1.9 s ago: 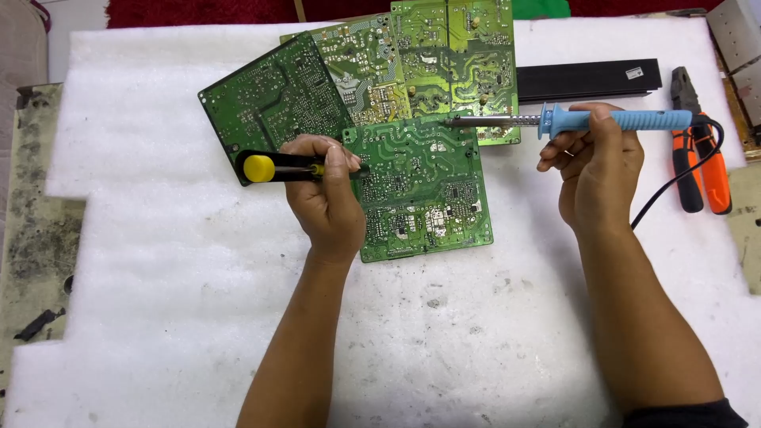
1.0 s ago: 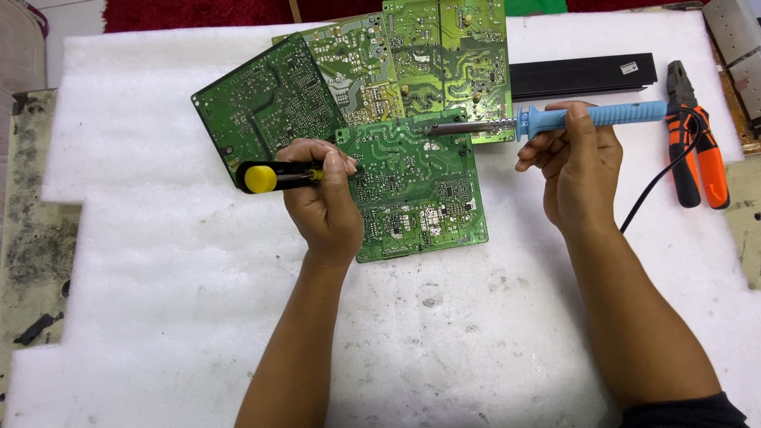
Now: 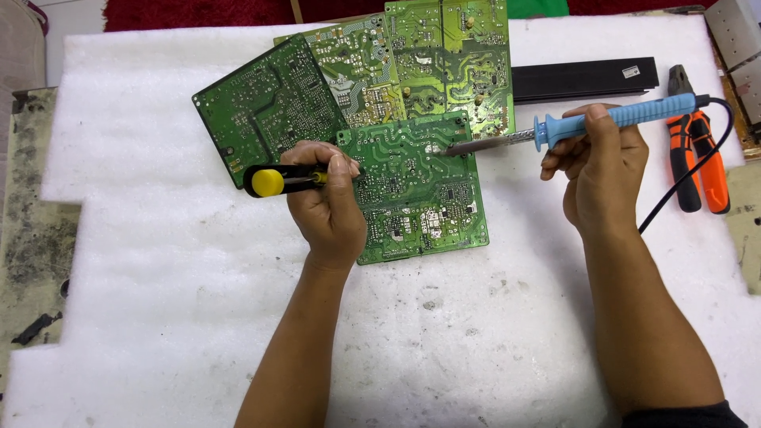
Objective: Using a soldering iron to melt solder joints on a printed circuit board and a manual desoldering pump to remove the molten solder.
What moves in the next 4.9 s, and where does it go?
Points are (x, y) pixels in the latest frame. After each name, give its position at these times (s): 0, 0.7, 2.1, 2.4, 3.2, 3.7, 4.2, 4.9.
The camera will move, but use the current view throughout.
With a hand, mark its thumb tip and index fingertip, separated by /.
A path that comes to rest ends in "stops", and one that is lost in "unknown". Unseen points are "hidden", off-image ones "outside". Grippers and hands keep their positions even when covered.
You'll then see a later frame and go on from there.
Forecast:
blue soldering iron: (567, 127) (558, 122) (565, 126) (564, 125) (557, 121) (537, 127) (552, 139) (567, 122)
right hand: (593, 107)/(567, 121) (586, 105)/(562, 122) (593, 110)/(567, 121) (592, 109)/(567, 118) (585, 107)/(561, 114) (560, 115)/(536, 120) (575, 116)/(548, 134) (596, 109)/(572, 120)

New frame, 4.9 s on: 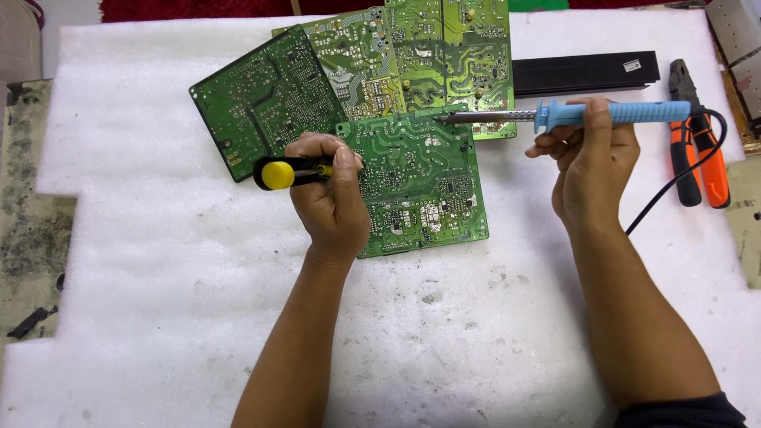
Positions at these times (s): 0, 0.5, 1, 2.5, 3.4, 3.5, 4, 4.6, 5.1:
blue soldering iron: (568, 114) (541, 120) (543, 129) (555, 129) (540, 121) (538, 120) (579, 118) (558, 112) (541, 116)
right hand: (598, 101)/(574, 112) (570, 109)/(541, 108) (566, 110)/(543, 121) (580, 107)/(556, 121) (568, 108)/(539, 110) (566, 108)/(538, 108) (607, 96)/(577, 112) (586, 94)/(565, 108) (568, 103)/(540, 104)

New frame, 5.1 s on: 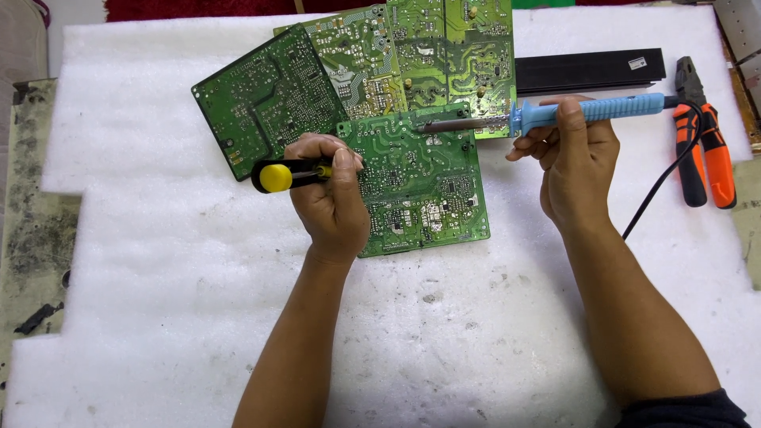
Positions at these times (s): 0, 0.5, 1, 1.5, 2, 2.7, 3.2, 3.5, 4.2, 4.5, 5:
blue soldering iron: (543, 115) (539, 116) (546, 126) (579, 109) (543, 113) (523, 122) (514, 133) (509, 146) (466, 162) (491, 173) (486, 163)
black and yellow desoldering pump: (306, 174) (304, 172) (306, 173) (303, 173) (288, 162) (257, 142) (257, 143) (265, 144) (233, 140) stops
left hand: (338, 153)/(341, 156) (339, 153)/(339, 152) (340, 155)/(340, 153) (339, 155)/(338, 153) (332, 146)/(328, 146) (289, 127)/(281, 111) (290, 126)/(283, 115) (303, 133)/(292, 116) (251, 124)/(247, 113) (249, 126)/(243, 114) (263, 129)/(250, 114)
right hand: (571, 102)/(543, 103) (564, 100)/(539, 107) (570, 105)/(547, 116) (608, 90)/(581, 102) (568, 97)/(550, 111) (551, 112)/(524, 113) (537, 120)/(515, 124) (528, 133)/(510, 136) (475, 163)/(465, 149) (506, 166)/(491, 158) (521, 163)/(494, 152)

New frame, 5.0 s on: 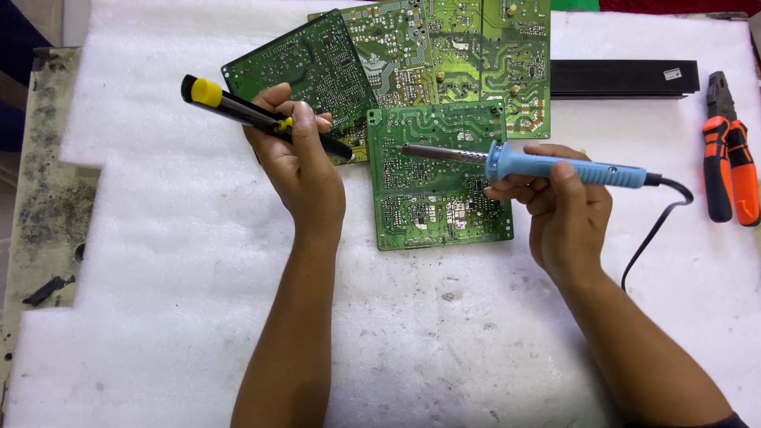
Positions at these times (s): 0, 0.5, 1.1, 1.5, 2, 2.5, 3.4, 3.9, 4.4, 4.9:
blue soldering iron: (521, 163) (497, 186) (576, 152) (530, 163) (502, 158) (498, 182) (597, 143) (506, 154) (509, 186) (509, 149)
black and yellow desoldering pump: (269, 121) (271, 124) (312, 119) (319, 113) (281, 114) (272, 117) (319, 119) (281, 116) (271, 118) (277, 121)
left hand: (300, 111)/(288, 95) (304, 112)/(289, 94) (346, 117)/(322, 86) (348, 114)/(327, 69) (313, 113)/(296, 77) (304, 112)/(284, 77) (354, 121)/(343, 93) (313, 112)/(299, 85) (305, 113)/(288, 85) (315, 116)/(297, 86)
right hand: (559, 164)/(529, 152) (528, 187)/(505, 170) (612, 147)/(607, 138) (560, 171)/(560, 152) (528, 169)/(525, 150) (527, 189)/(520, 169) (640, 130)/(628, 129) (533, 163)/(530, 145) (541, 180)/(528, 172) (537, 155)/(531, 140)

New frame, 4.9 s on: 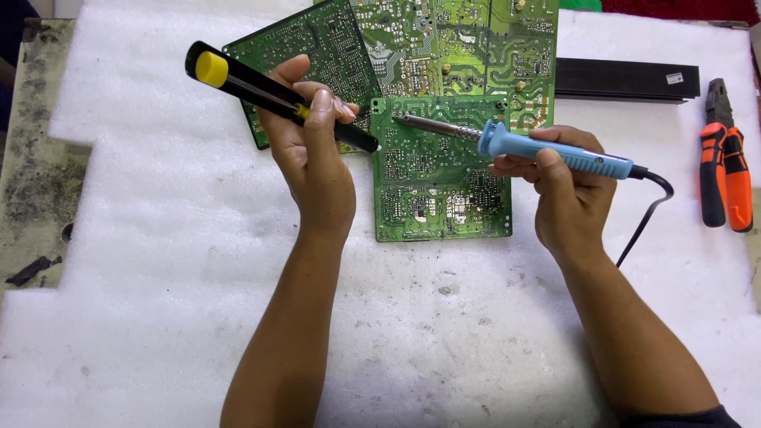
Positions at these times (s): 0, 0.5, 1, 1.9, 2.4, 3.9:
blue soldering iron: (514, 144) (589, 139) (613, 142) (510, 156) (518, 145) (510, 164)
black and yellow desoldering pump: (283, 101) (325, 111) (335, 111) (266, 95) (268, 97) (257, 99)
left hand: (322, 98)/(305, 67) (355, 109)/(354, 85) (366, 112)/(364, 88) (288, 87)/(283, 63) (299, 90)/(288, 62) (294, 92)/(277, 63)
right hand: (542, 151)/(537, 136) (635, 126)/(613, 130) (661, 122)/(637, 132) (549, 151)/(527, 144) (558, 145)/(537, 133) (545, 157)/(526, 150)

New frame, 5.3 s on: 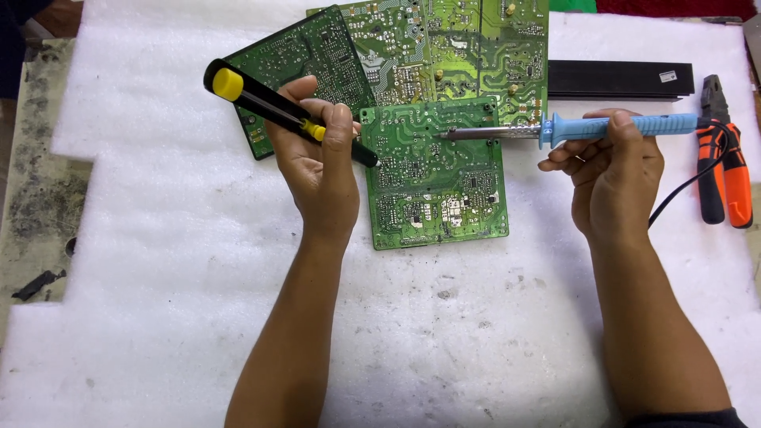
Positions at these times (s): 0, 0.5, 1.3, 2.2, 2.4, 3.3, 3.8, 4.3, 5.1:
blue soldering iron: (573, 130) (544, 130) (505, 150) (593, 132) (599, 130) (564, 159) (531, 227) (572, 222) (582, 183)
black and yellow desoldering pump: (293, 118) (272, 117) (270, 117) (309, 123) (299, 126) (355, 155) (356, 155) stops
left hand: (339, 114)/(312, 88) (318, 109)/(289, 84) (305, 111)/(287, 89) (350, 111)/(344, 107) (338, 110)/(335, 115) (377, 169)/(362, 160) (377, 168)/(361, 164) (384, 171)/(371, 166) (383, 171)/(368, 165)
right hand: (620, 114)/(588, 119) (588, 116)/(559, 121) (542, 141)/(521, 140) (637, 113)/(611, 123) (645, 111)/(618, 118) (604, 138)/(582, 145) (533, 240)/(539, 216) (604, 232)/(611, 214) (596, 180)/(604, 168)

